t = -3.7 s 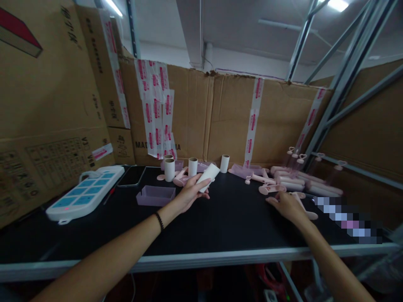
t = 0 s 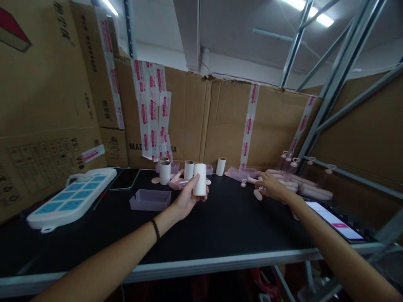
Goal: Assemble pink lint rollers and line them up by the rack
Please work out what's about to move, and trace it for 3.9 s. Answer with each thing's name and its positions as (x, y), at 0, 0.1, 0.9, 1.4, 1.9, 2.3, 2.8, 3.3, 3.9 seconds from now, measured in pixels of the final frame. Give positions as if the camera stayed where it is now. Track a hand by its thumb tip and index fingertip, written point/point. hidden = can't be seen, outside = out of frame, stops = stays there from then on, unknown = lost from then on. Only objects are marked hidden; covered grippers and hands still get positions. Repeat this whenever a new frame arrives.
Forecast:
white lint paper roll: (200, 180) (199, 179) (203, 182) (209, 187) (211, 187) (213, 189) (208, 191) (201, 185) (202, 187)
pink roller frame: (262, 193) (258, 191) (238, 193) (220, 195) (222, 194) (225, 196) (219, 193) (210, 192) (211, 195)
left hand: (199, 175)/(208, 181) (199, 175)/(207, 181) (205, 179)/(206, 178) (214, 186)/(209, 179) (217, 190)/(210, 171) (219, 191)/(212, 174) (211, 193)/(208, 178) (208, 181)/(206, 170) (210, 184)/(210, 174)

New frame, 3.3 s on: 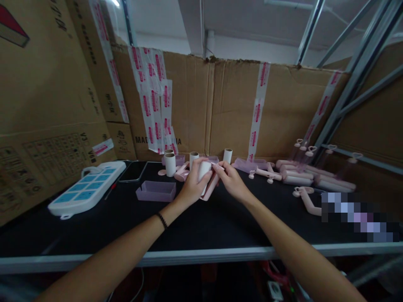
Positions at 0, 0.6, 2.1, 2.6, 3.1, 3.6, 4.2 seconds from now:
white lint paper roll: (204, 176) (205, 179) (210, 184) (201, 179) (195, 179) (187, 178) (183, 177)
pink roller frame: (212, 184) (213, 186) (215, 193) (208, 180) (203, 177) (194, 175) (191, 173)
left hand: (211, 172)/(209, 161) (213, 175)/(213, 165) (218, 181)/(215, 158) (207, 169)/(206, 160) (201, 166)/(198, 165) (188, 159)/(191, 164) (184, 159)/(187, 162)
right hand: (216, 167)/(215, 171) (217, 165)/(216, 172) (222, 167)/(212, 170) (215, 169)/(210, 158) (219, 169)/(215, 166) (227, 170)/(223, 169) (209, 178)/(208, 174)

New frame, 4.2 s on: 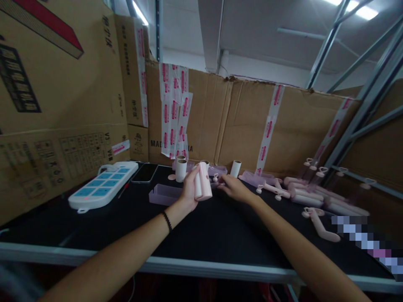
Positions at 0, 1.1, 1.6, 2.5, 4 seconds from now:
white lint paper roll: (198, 184) (203, 184) (205, 184) (204, 183) (207, 184)
pink roller frame: (205, 180) (212, 183) (213, 184) (212, 184) (216, 185)
translucent purple handle tube: (215, 185) (229, 183) (230, 183) (230, 182) (232, 186)
left hand: (201, 166)/(202, 170) (210, 171)/(206, 167) (212, 173)/(208, 166) (213, 170)/(209, 169) (218, 172)/(211, 167)
right hand: (220, 187)/(219, 183) (239, 182)/(235, 180) (241, 180)/(236, 181) (240, 183)/(237, 180) (233, 188)/(231, 186)

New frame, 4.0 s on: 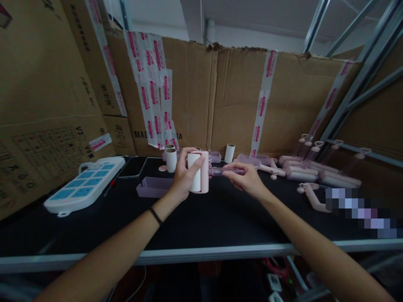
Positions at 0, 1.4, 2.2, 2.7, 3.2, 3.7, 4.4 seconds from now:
white lint paper roll: (195, 172) (195, 173) (196, 173) (200, 173) (200, 173) (226, 196) (217, 192)
pink roller frame: (205, 172) (206, 173) (207, 173) (210, 172) (210, 172) (230, 188) (219, 182)
translucent purple handle tube: (222, 171) (226, 172) (227, 171) (230, 171) (230, 165) (225, 170) (211, 167)
left hand: (205, 158)/(198, 153) (204, 155)/(200, 154) (208, 156)/(200, 153) (211, 158)/(202, 153) (206, 157)/(200, 155) (230, 186)/(228, 183) (217, 178)/(215, 180)
right hand: (223, 174)/(222, 172) (225, 172)/(224, 175) (225, 172)/(225, 174) (223, 173)/(224, 174) (227, 166)/(233, 161) (223, 170)/(222, 163) (256, 167)/(256, 167)

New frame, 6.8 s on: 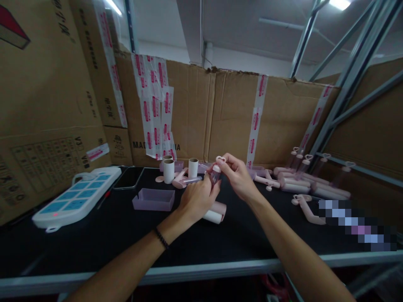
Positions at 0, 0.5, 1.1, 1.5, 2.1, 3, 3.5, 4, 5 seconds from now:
white lint paper roll: (212, 216) (210, 222) (209, 222) (208, 220) (204, 204) (205, 208) (204, 205) (195, 183) (214, 199)
pink roller frame: (216, 207) (215, 212) (214, 212) (214, 210) (205, 194) (207, 198) (206, 196) (195, 172) (216, 191)
translucent purple handle tube: (214, 180) (216, 180) (214, 179) (213, 180) (195, 170) (201, 177) (199, 175) (179, 157) (216, 169)
pink heart-loop handle cap: (219, 164) (220, 167) (218, 166) (219, 167) (195, 154) (202, 162) (199, 160) (168, 139) (218, 152)
translucent purple roller cover: hidden hidden hidden hidden hidden (259, 172) (254, 166) (225, 193) (213, 209)
left hand: (218, 182)/(211, 181) (219, 184)/(213, 187) (217, 183)/(213, 186) (216, 184)/(210, 185) (204, 169)/(201, 179) (207, 177)/(203, 185) (206, 175)/(202, 182) (183, 154)/(187, 161) (222, 173)/(221, 181)
right hand: (220, 161)/(220, 168) (222, 163)/(222, 170) (220, 161)/(218, 170) (220, 162)/(218, 170) (234, 156)/(232, 158) (261, 167)/(258, 168) (261, 166)/(261, 166) (230, 197)/(231, 195) (233, 188)/(226, 184)

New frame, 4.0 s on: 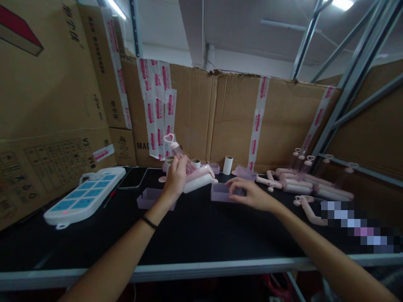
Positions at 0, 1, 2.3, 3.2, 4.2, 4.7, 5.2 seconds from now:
white lint paper roll: (198, 183) (219, 199) (219, 207) (225, 198) (267, 190) (282, 190) (277, 192)
pink roller frame: (197, 173) (221, 191) (223, 198) (227, 189) (268, 184) (282, 183) (279, 186)
translucent purple handle tube: (182, 158) (218, 170) (218, 179) (228, 173) (267, 172) (284, 172) (286, 173)
pink heart-loop handle cap: (172, 141) (219, 153) (220, 165) (232, 158) (271, 160) (290, 161) (291, 161)
translucent purple roller cover: (227, 193) (215, 209) (217, 211) (224, 200) (265, 192) (281, 191) (277, 193)
left hand: (186, 155)/(190, 162) (224, 174)/(223, 181) (222, 185)/(220, 188) (217, 192)/(214, 182) (219, 200)/(218, 189) (214, 196)/(214, 187) (215, 196)/(215, 189)
right hand: (232, 198)/(233, 195) (235, 189)/(228, 184) (225, 212)/(223, 186) (229, 193)/(224, 191) (264, 192)/(262, 185) (283, 189)/(281, 183) (294, 183)/(295, 182)

